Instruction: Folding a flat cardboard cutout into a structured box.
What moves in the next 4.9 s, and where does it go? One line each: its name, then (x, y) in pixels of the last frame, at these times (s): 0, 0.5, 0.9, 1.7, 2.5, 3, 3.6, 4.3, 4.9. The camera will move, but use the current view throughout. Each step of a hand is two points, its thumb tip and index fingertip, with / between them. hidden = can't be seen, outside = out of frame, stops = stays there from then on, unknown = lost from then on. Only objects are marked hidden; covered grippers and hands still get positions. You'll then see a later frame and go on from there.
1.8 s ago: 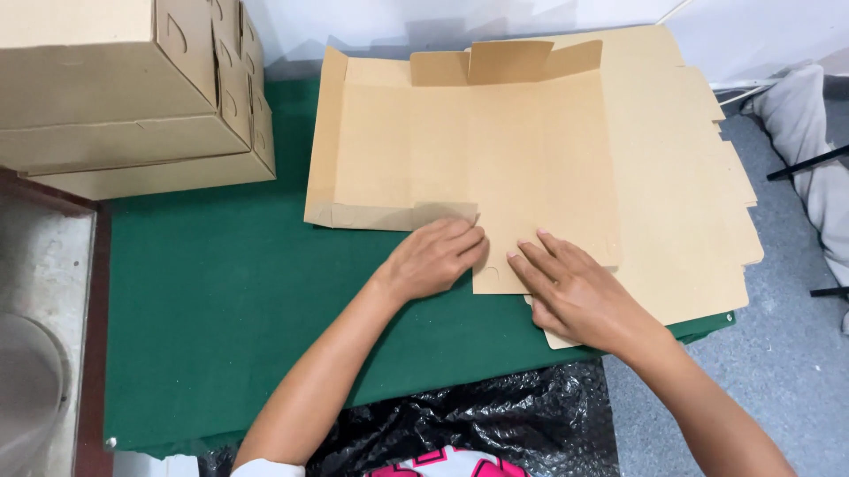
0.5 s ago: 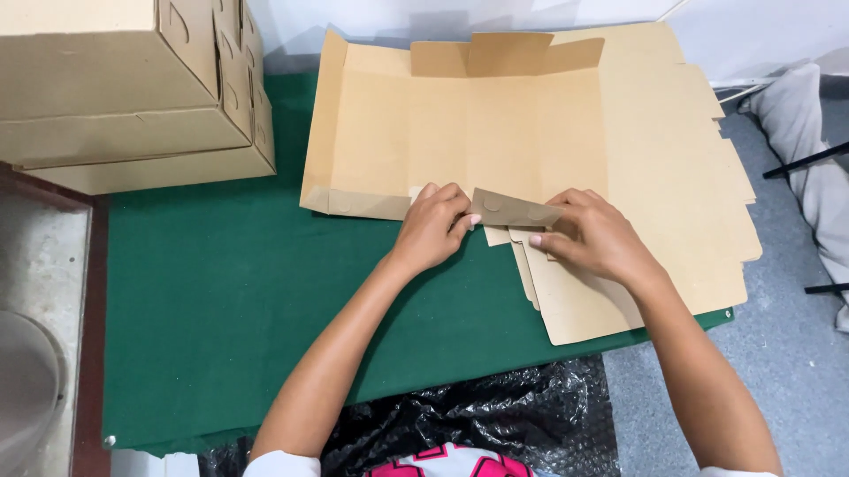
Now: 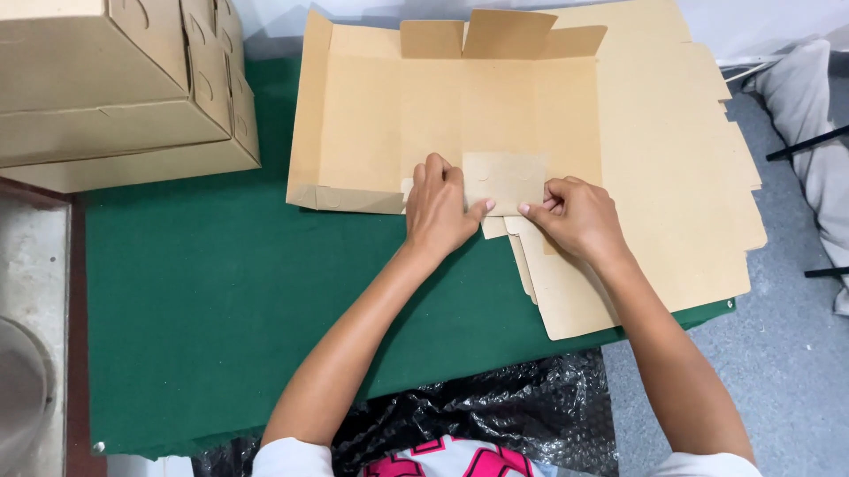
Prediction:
left hand: (484, 205)/(459, 192) (485, 205)/(458, 188) (484, 207)/(455, 187) (486, 209)/(460, 189) (487, 210)/(528, 194) (512, 227)/(531, 215) (549, 222)/(548, 215) (549, 206)/(534, 200) (549, 208)/(530, 190)
right hand: (527, 214)/(545, 214) (526, 212)/(546, 205) (520, 211)/(545, 207) (531, 208)/(545, 208) (635, 225)/(632, 190) (604, 232)/(580, 214) (581, 226)/(584, 211) (582, 201)/(603, 204) (579, 205)/(612, 193)

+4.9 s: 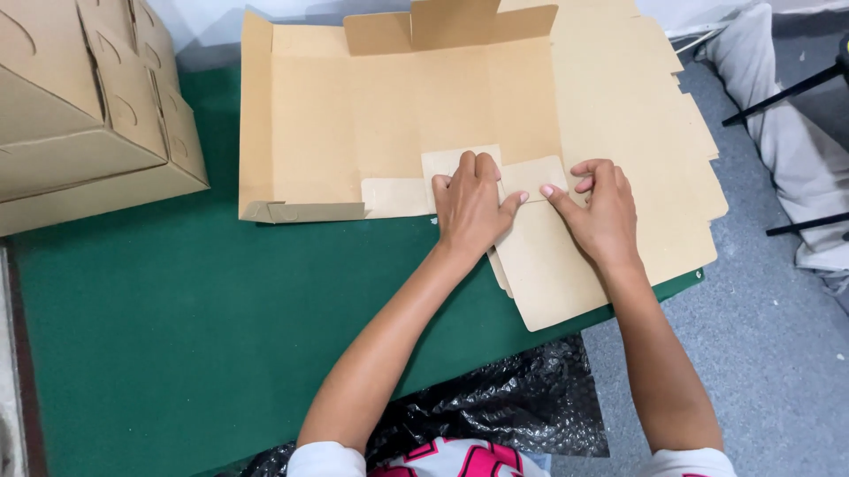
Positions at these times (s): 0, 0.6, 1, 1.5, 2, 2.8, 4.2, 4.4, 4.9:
brown cardboard box cutout with folded flaps: (401, 113) (403, 113) (405, 112) (406, 113) (403, 114) (417, 119) (422, 173) (419, 166) (400, 160)
left hand: (516, 199)/(495, 183) (518, 201)/(495, 182) (519, 203)/(508, 162) (512, 200)/(503, 187) (513, 201)/(505, 177) (498, 198)/(501, 201) (432, 264)/(438, 237) (412, 255)/(390, 202) (382, 242)/(369, 201)
right hand: (545, 193)/(577, 177) (543, 187)/(581, 148) (554, 200)/(575, 173) (551, 189)/(569, 191) (551, 192)/(571, 178) (592, 201)/(580, 189) (480, 217)/(475, 199) (503, 217)/(497, 185) (480, 327)/(463, 239)

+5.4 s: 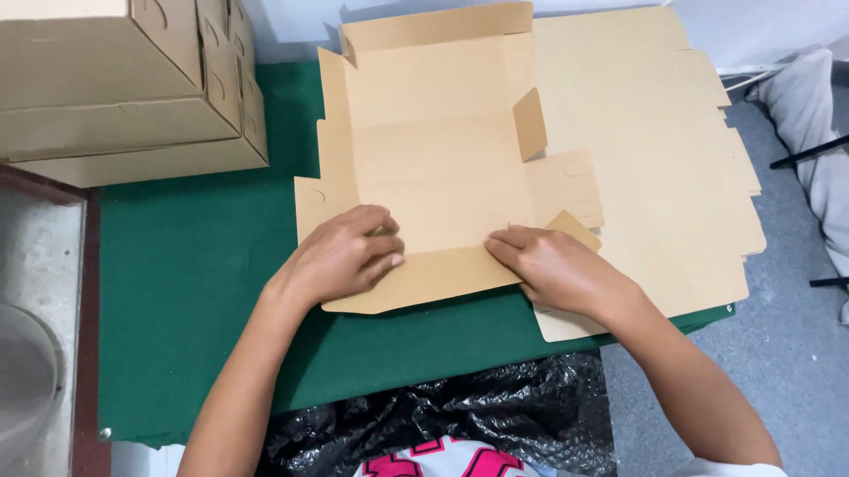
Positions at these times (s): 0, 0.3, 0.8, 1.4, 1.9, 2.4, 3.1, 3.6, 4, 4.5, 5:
brown cardboard box cutout with folded flaps: (434, 159) (419, 146) (416, 141) (417, 138) (414, 139) (420, 137) (416, 137) (409, 131) (406, 131) (407, 133) (412, 139)
left hand: (398, 261)/(400, 251) (378, 323)/(379, 266) (352, 241)/(346, 235) (366, 225)/(373, 213) (448, 257)/(450, 252) (429, 254)/(437, 249) (417, 252)/(419, 248) (395, 249)/(403, 238) (398, 250)/(406, 239) stops
right hand: (524, 265)/(489, 247) (509, 246)/(505, 244) (498, 218)/(525, 186) (483, 218)/(511, 179) (470, 263)/(466, 251) (510, 248)/(496, 240) (480, 241)/(466, 226) (462, 232)/(454, 222) (424, 238)/(416, 230) (475, 226)/(464, 216) (416, 246)/(404, 234)

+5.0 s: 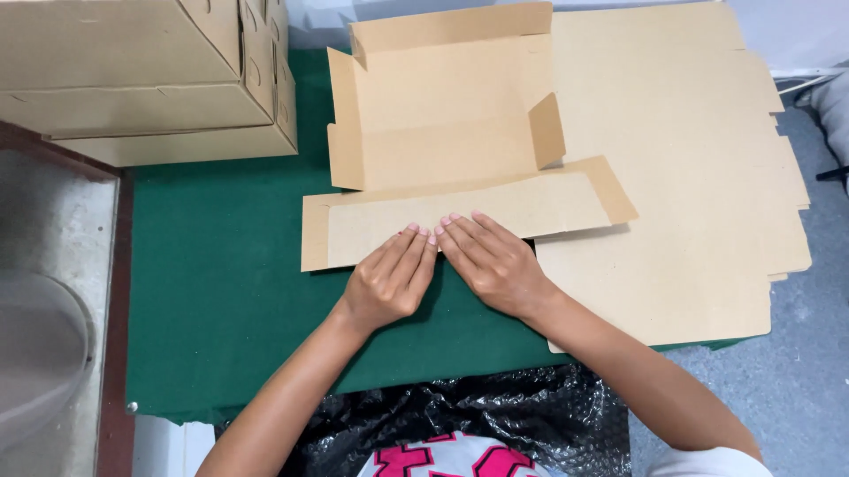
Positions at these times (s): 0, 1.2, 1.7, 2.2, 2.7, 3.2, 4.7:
brown cardboard box cutout with folded flaps: (448, 135) (442, 130) (417, 131) (418, 134) (414, 133) (409, 143) (452, 165)
left hand: (430, 250)/(438, 242) (379, 237)/(385, 230) (415, 247)/(428, 235) (432, 250)/(436, 233) (432, 254)/(437, 237) (461, 249)/(471, 196) (436, 287)/(443, 287)
right hand: (446, 246)/(434, 233) (456, 236)/(445, 218) (498, 237)/(479, 222) (502, 245)/(482, 216) (508, 242)/(484, 221) (565, 196)/(579, 162) (623, 199)/(641, 144)

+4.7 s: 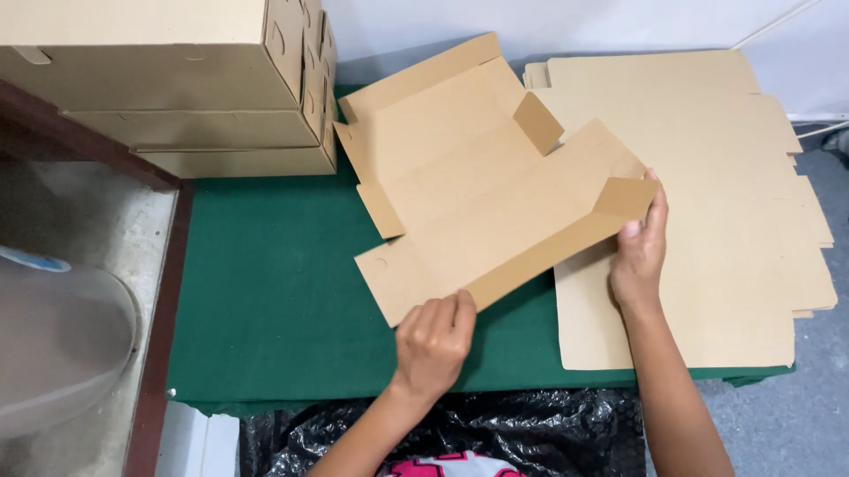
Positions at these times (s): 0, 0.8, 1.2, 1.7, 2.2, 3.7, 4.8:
brown cardboard box cutout with folded flaps: (475, 186) (475, 196) (472, 185) (449, 211) (454, 209) (495, 203) (500, 198)
left hand: (455, 296)/(461, 297) (389, 216)/(384, 210) (399, 262)/(380, 214) (414, 291)/(408, 247) (425, 302)/(412, 249) (472, 299)/(433, 205) (470, 298)/(438, 203)
right hand: (632, 223)/(651, 175) (609, 238)/(641, 183) (605, 216)/(641, 169) (552, 225)/(572, 137) (521, 171)/(523, 128) (463, 231)/(445, 197) (480, 334)/(484, 290)

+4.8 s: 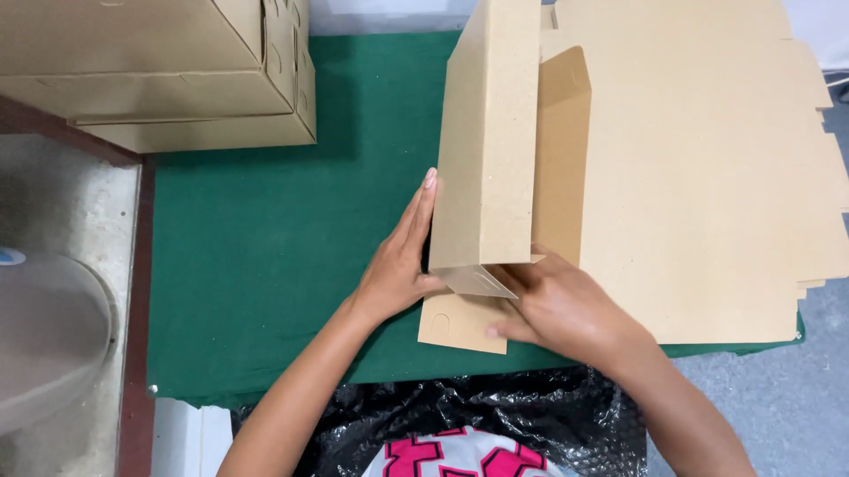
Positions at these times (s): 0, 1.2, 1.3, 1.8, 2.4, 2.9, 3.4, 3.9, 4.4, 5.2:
brown cardboard box cutout with folded flaps: (504, 172) (498, 175) (493, 174) (489, 161) (492, 117) (479, 117) (481, 107) (476, 109) (492, 110) (473, 122)
left hand: (471, 284)/(434, 180) (462, 294)/(425, 187) (461, 294)/(418, 193) (429, 274)/(418, 240) (424, 255)/(402, 215) (400, 236)/(407, 227) (425, 237)/(424, 227) (422, 231)/(417, 246) (418, 234)/(417, 250) (404, 251)/(427, 252)
right hand: (484, 324)/(487, 275) (461, 319)/(452, 311) (453, 310)/(445, 298) (454, 293)/(467, 298) (448, 244)/(458, 260) (449, 240)/(456, 246) (451, 223)/(454, 184) (448, 209)/(463, 240) (462, 202)/(460, 223) (447, 209)/(447, 230)

